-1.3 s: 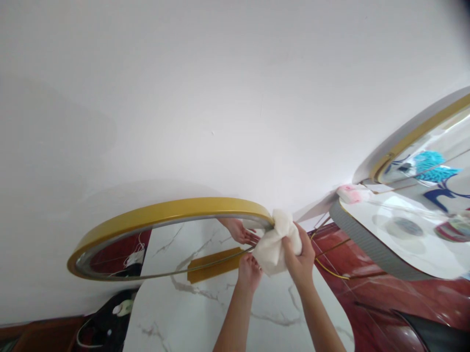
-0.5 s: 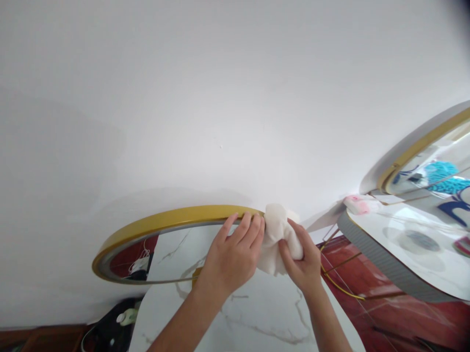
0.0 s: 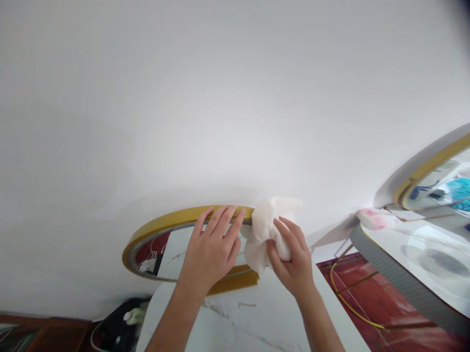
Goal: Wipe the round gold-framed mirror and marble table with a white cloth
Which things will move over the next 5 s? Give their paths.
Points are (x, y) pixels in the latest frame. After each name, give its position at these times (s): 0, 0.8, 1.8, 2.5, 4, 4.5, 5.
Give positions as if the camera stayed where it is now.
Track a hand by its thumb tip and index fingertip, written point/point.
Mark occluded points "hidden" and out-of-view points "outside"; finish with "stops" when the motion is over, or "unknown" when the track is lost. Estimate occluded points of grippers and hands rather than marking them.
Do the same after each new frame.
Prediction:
white cloth: (267, 231) (200, 226) outside outside outside (237, 340) outside
left hand: (237, 233)/(247, 212) (164, 256)/(170, 228) (178, 341)/(184, 315) outside/(201, 332) outside outside/(227, 331) outside
right hand: (275, 242)/(276, 221) (200, 242)/(186, 221) outside/(225, 337) outside/(252, 351) outside outside/(239, 328) outside

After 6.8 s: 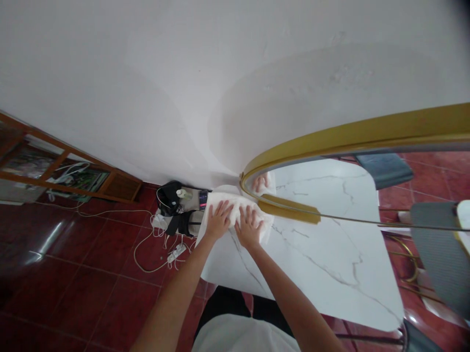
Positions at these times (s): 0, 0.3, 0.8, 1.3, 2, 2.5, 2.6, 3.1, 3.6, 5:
white cloth: (235, 216) (231, 251) (232, 228) (235, 228) (282, 276) (371, 308) (373, 301) (364, 237) (370, 279) (363, 290)
left hand: (226, 219)/(233, 206) (213, 259)/(224, 243) (219, 233)/(227, 218) (223, 233)/(230, 218) (261, 285)/(274, 267) (357, 318)/(366, 298) (360, 309)/(368, 289) (346, 240)/(352, 228) (350, 285)/(360, 270) (341, 299)/(353, 285)
right hand: (237, 223)/(242, 209) (234, 265)/(234, 245) (232, 236)/(235, 219) (237, 240)/(240, 222) (292, 297)/(289, 274) (377, 330)/(377, 307) (379, 316)/(380, 295) (364, 244)/(368, 230) (375, 292)/(379, 275) (361, 302)/(368, 284)

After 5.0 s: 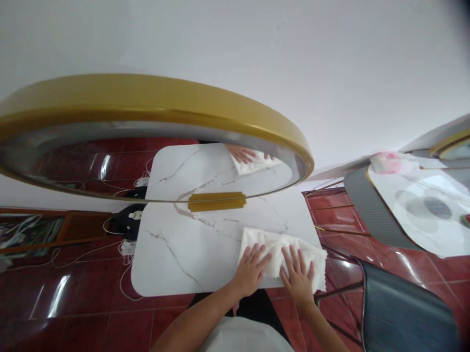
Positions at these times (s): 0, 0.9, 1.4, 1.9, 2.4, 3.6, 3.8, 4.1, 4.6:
white cloth: (281, 256) (216, 237) (217, 266) (218, 238) (205, 255) (164, 215) (163, 218) (159, 258) (180, 275)
left hand: (264, 271)/(271, 255) (200, 248)/(206, 235) (199, 277)/(206, 262) (202, 248)/(209, 235) (186, 267)/(194, 252) (158, 219)/(162, 206) (156, 225)/(160, 211) (143, 273)/(150, 255) (161, 294)/(171, 273)
right hand: (283, 267)/(285, 249) (223, 246)/(218, 231) (227, 278)/(221, 260) (227, 248)/(221, 233) (213, 268)/(207, 250) (167, 218)/(170, 205) (165, 224)/(168, 210) (164, 270)/(160, 253) (190, 290)/(183, 273)

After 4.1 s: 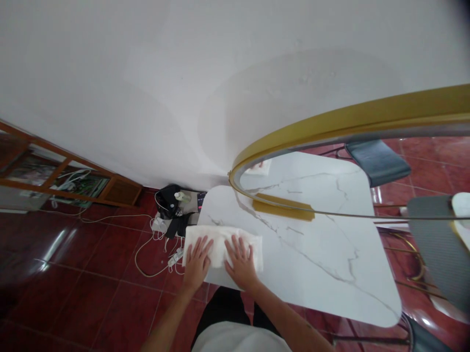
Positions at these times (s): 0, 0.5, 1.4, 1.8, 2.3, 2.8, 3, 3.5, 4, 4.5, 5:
white cloth: (222, 246) (242, 270) (354, 300) (363, 260) (361, 228) (357, 272) (352, 294) (321, 273) (307, 235) (277, 227) (318, 235)
left hand: (205, 256)/(213, 241) (220, 282)/(234, 265) (335, 310)/(348, 294) (345, 269)/(357, 256) (341, 230)/(345, 218) (332, 274)/(346, 263) (332, 302)/(343, 286) (285, 258)/(289, 253) (259, 222)/(261, 206) (256, 220)/(262, 206) (254, 220)/(262, 206)
right hand: (227, 259)/(227, 242) (252, 289)/(248, 269) (366, 321)/(363, 299) (372, 273)/(371, 256) (361, 231)/(362, 218) (360, 282)/(366, 266) (345, 296)/(357, 279) (315, 271)/(313, 253) (304, 232)/(305, 217) (269, 224)/(266, 209) (313, 234)/(311, 218)

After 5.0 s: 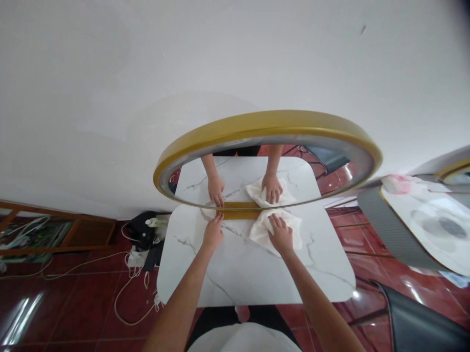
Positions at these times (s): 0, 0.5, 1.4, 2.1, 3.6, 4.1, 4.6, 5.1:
white cloth: (275, 230) (238, 230) (278, 226) (278, 228) (230, 227) (228, 230) (259, 239) (273, 246)
left hand: (218, 230)/(224, 214) (219, 227)/(225, 213) (244, 235)/(252, 219) (244, 235)/(252, 218) (212, 234)/(215, 223) (211, 237)/(215, 224) (210, 240)/(214, 223) (193, 226)/(186, 215)
right hand: (271, 230)/(268, 216) (231, 234)/(227, 220) (275, 225)/(274, 212) (272, 227)/(269, 215) (220, 227)/(217, 213) (221, 231)/(217, 217) (256, 241)/(252, 224) (275, 249)/(274, 233)

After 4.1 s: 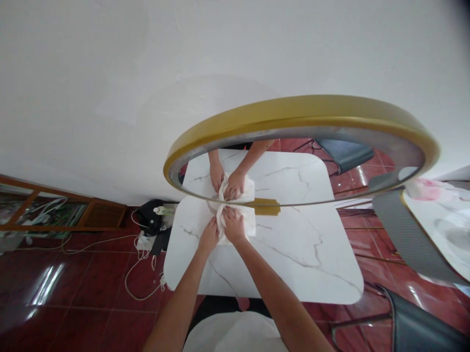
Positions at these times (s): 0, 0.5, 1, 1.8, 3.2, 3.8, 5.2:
white cloth: (234, 224) (266, 235) (280, 244) (365, 174) (376, 164) outside (382, 206)
left hand: (217, 230)/(221, 217) (216, 232)/(220, 216) (200, 218)/(193, 207) (243, 146)/(261, 99) (247, 146)/(256, 100) (409, 182)/outside (448, 217)/(469, 185)
right hand: (227, 224)/(223, 210) (262, 237)/(259, 220) (281, 247)/(282, 231) (326, 192)/(359, 133) unknown

